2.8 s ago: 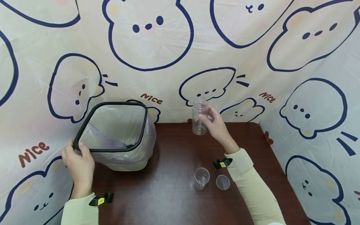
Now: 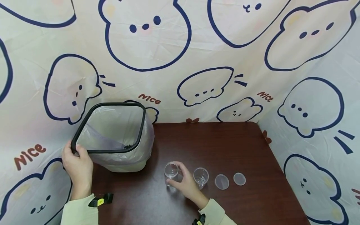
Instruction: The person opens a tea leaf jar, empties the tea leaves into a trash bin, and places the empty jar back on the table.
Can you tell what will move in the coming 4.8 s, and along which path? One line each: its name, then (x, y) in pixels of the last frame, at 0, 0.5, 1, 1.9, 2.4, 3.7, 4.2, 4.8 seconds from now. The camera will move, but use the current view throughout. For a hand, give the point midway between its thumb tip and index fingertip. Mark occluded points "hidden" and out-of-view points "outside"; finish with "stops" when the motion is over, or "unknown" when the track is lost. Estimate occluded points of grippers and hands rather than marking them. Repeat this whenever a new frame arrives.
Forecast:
right hand: (165, 172) (166, 174) (166, 175) (167, 175) (167, 175) (167, 170) (175, 161) (191, 148)

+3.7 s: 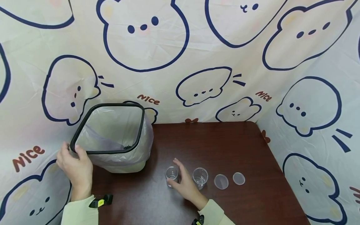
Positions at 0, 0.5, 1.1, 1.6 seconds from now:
left hand: (67, 143) (70, 141) (68, 140) (91, 121)
right hand: (166, 170) (174, 161) (190, 148) (196, 138)

